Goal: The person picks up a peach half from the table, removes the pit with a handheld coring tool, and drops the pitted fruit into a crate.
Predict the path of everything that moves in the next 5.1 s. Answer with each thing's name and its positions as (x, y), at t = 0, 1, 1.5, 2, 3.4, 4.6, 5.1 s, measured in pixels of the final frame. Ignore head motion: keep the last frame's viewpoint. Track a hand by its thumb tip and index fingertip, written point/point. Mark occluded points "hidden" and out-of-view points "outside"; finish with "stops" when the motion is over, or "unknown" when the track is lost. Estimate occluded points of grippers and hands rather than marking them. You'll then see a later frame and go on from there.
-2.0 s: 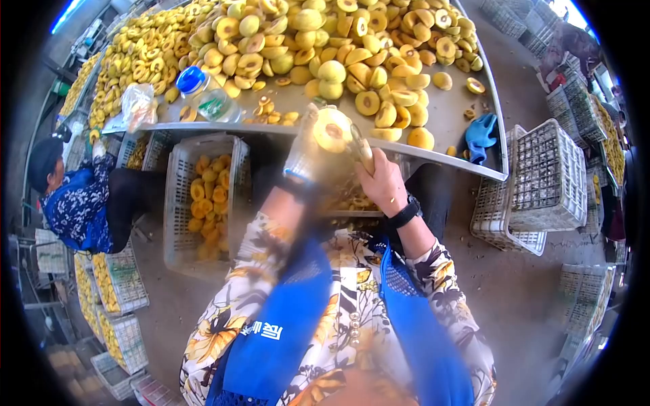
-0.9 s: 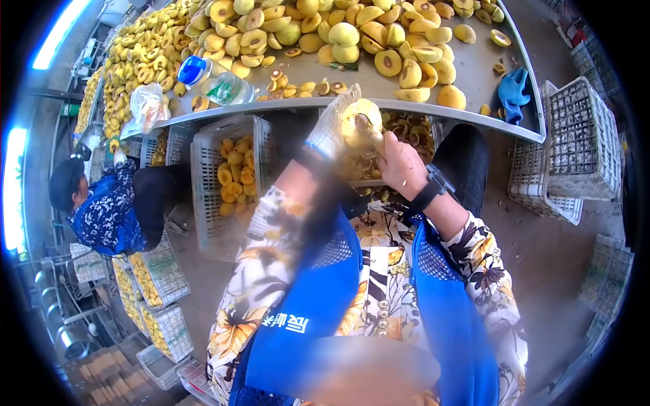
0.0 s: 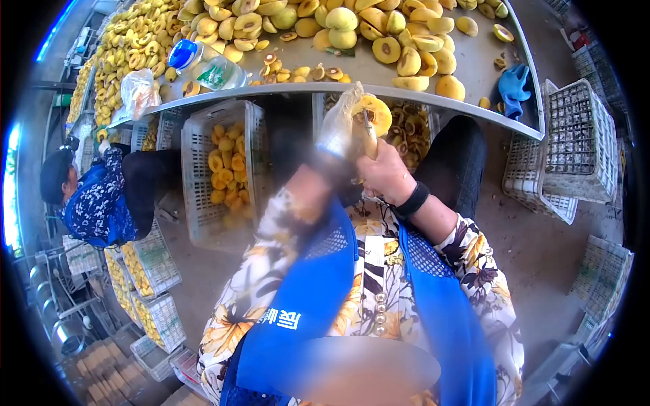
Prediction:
wooden-handled coring tool: (369, 136) (359, 140) (354, 145) (368, 136) (374, 126) (368, 106) (361, 121)
yellow peach half: (372, 116) (365, 118) (339, 107) (235, 141) hidden hidden hidden
greenish-yellow peach half: (342, 19) (342, 19) (342, 19) (342, 19) (343, 18) (358, 93) (356, 105)
left hand: (367, 106)/(371, 99) (351, 98)/(362, 98) (311, 93)/(336, 90) (211, 143)/(234, 131) (348, 14)/outside (336, 77)/(349, 71) (340, 82)/(354, 80)
right hand: (359, 157)/(359, 153) (351, 167)/(349, 161) (350, 172)/(343, 164) (364, 151)/(370, 146) (380, 142)/(381, 129) (364, 127)/(376, 124) (363, 141)/(374, 137)

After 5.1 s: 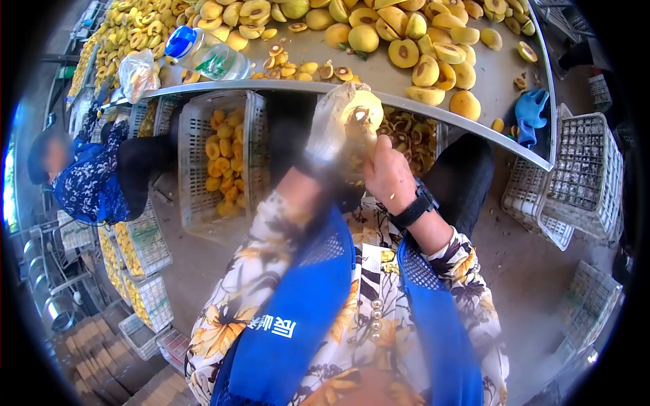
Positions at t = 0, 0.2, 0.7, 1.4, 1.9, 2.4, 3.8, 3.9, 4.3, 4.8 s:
wooden-handled coring tool: (367, 134) (363, 137) (354, 141) (353, 151) (348, 155) (377, 133) (386, 138) (393, 139) (391, 137) (399, 153)
greenish-yellow peach half: (364, 112) (357, 114) (353, 118) (359, 127) (357, 129) (323, 113) (234, 141) (241, 133) (226, 159) hidden
left hand: (349, 91)/(365, 90) (374, 112)/(366, 94) (350, 105)/(349, 95) (349, 103)/(358, 104) (341, 107)/(352, 105) (291, 101)/(322, 99) (214, 136)/(227, 131) (214, 127)/(231, 119) (197, 117)/(186, 115) (378, 42)/(370, 29)
right hand: (367, 157)/(379, 153) (362, 157)/(375, 153) (348, 161)/(349, 161) (345, 176)/(345, 173) (338, 181)/(340, 183) (362, 149)/(370, 141) (388, 156)/(394, 148) (393, 155)/(400, 148) (386, 151)/(398, 144) (394, 167)/(406, 160)

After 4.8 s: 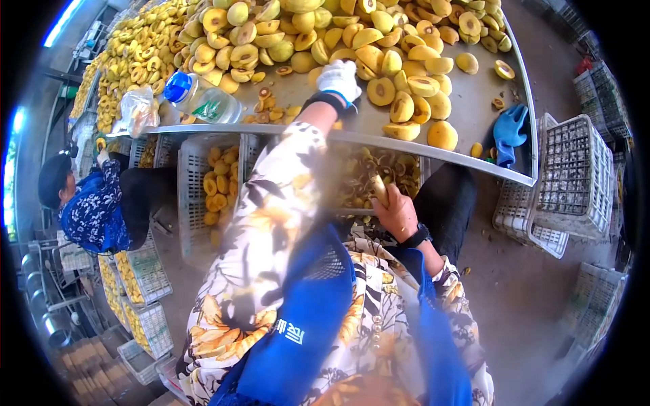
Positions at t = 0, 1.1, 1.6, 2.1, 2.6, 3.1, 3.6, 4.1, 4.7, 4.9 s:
wooden-handled coring tool: (379, 188) (347, 176) (341, 174) (337, 181) (356, 191) (359, 196) (349, 157) (348, 160) (341, 177) (343, 179)
greenish-yellow peach half: hidden (342, 153) (345, 149) (345, 155) (236, 181) hidden hidden hidden hidden hidden
orange-yellow peach half: (316, 77) (316, 77) (316, 77) (316, 77) (316, 77) (311, 96) (305, 123) (327, 144) (328, 159) (336, 160)
left hand: (355, 83)/(349, 71) (335, 125)/(350, 134) (325, 129)/(336, 131) (330, 132)/(342, 134) (227, 163)/(229, 165) (327, 77)/(319, 72) (280, 95)/(308, 101) (311, 116)/(335, 124) (322, 138)/(330, 141) (324, 139)/(338, 147)
right hand: (375, 202)/(386, 195) (347, 193)/(357, 185) (336, 190)/(344, 187) (328, 201)/(329, 200) (351, 204)/(358, 199) (356, 211)/(360, 203) (344, 173)/(354, 165) (347, 181)/(358, 176) (340, 190)/(343, 186) (342, 202)/(338, 199)

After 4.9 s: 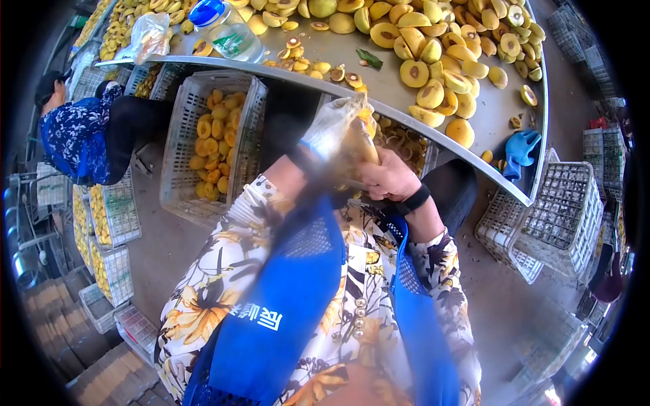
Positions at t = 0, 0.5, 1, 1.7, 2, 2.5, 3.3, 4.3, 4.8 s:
wooden-handled coring tool: (366, 144) (375, 130) (373, 131) (343, 151) (361, 166) (379, 167) (418, 125) (375, 137) (363, 152)
orange-yellow peach half: (366, 122) (333, 115) (332, 120) (349, 129) (275, 110) hidden hidden hidden hidden
yellow peach half: (413, 73) (413, 73) (413, 73) (413, 73) (413, 73) (420, 73) (382, 120) (368, 123) (362, 129)
left hand: (359, 98)/(370, 110) (315, 79)/(340, 96) (304, 82)/(339, 102) (335, 91)/(353, 110) (250, 83)/(278, 93) (419, 81)/(420, 62) (370, 94)/(386, 100) (352, 100)/(370, 103) (372, 99)/(374, 119)
right hand: (360, 167)/(354, 163) (354, 146)/(364, 133) (365, 147)/(373, 142) (334, 176)/(334, 175) (353, 190)/(352, 187) (378, 177)/(386, 171) (395, 132)/(396, 117) (368, 160)/(381, 155) (363, 168)/(368, 162)

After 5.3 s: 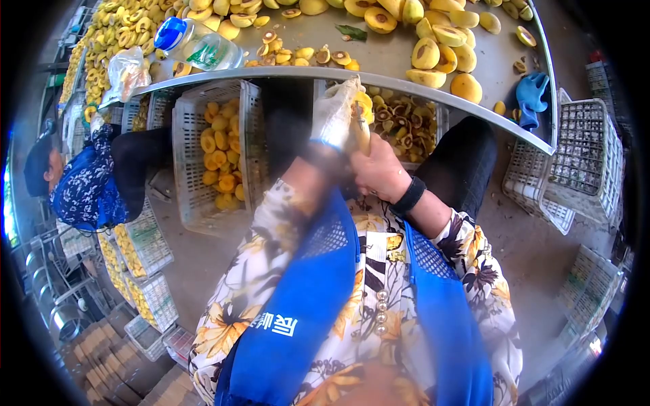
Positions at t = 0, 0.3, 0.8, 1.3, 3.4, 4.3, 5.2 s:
wooden-handled coring tool: (362, 132) (361, 128) (361, 131) (351, 133) (411, 83) (390, 110) (370, 126)
yellow peach half: (362, 107) (365, 102) (366, 105) (335, 103) hidden hidden hidden
yellow peach half: (426, 55) (426, 55) (426, 55) (426, 55) (383, 86) (385, 86) (372, 101)
left hand: (356, 81)/(365, 87) (352, 75)/(367, 83) (357, 78)/(370, 86) (313, 82)/(340, 93) (365, 69)/(383, 68) (384, 80)/(379, 67) (359, 69)/(378, 82)
right hand: (353, 155)/(351, 150) (352, 153)/(350, 148) (353, 158)/(351, 152) (345, 158)/(347, 154) (395, 89)/(404, 82) (382, 133)/(395, 131) (362, 147)/(361, 142)

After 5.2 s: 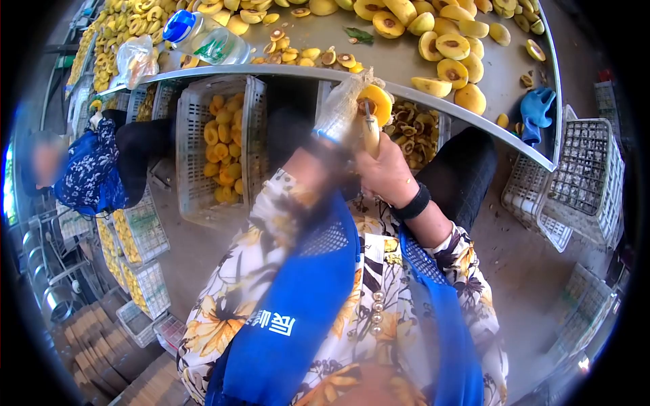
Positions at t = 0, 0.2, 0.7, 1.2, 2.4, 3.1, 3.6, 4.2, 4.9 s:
wooden-handled coring tool: (370, 131) (366, 136) (370, 130) (374, 125) (382, 125) (433, 137) (459, 103) (398, 116) (388, 125)
yellow peach half: (374, 106) (378, 113) (372, 101) (351, 92) (342, 93) hidden hidden hidden hidden
yellow peach half: (431, 86) (431, 86) (431, 86) (431, 86) (431, 86) (445, 91) (418, 97) (385, 97) (380, 105)
left hand: (362, 74)/(381, 87) (375, 79)/(389, 97) (350, 73)/(369, 78) (318, 67)/(345, 68) (314, 76)/(338, 74) (455, 98)/(438, 81) (430, 119)/(418, 72) (374, 86)/(386, 82) (371, 89)/(379, 84)
right hand: (360, 151)/(360, 146) (359, 156)/(359, 149) (366, 161)/(362, 153) (366, 141)/(373, 134) (382, 140)/(382, 131) (422, 143)/(427, 137) (434, 102)/(428, 91) (388, 137)/(403, 133) (383, 147)/(395, 142)

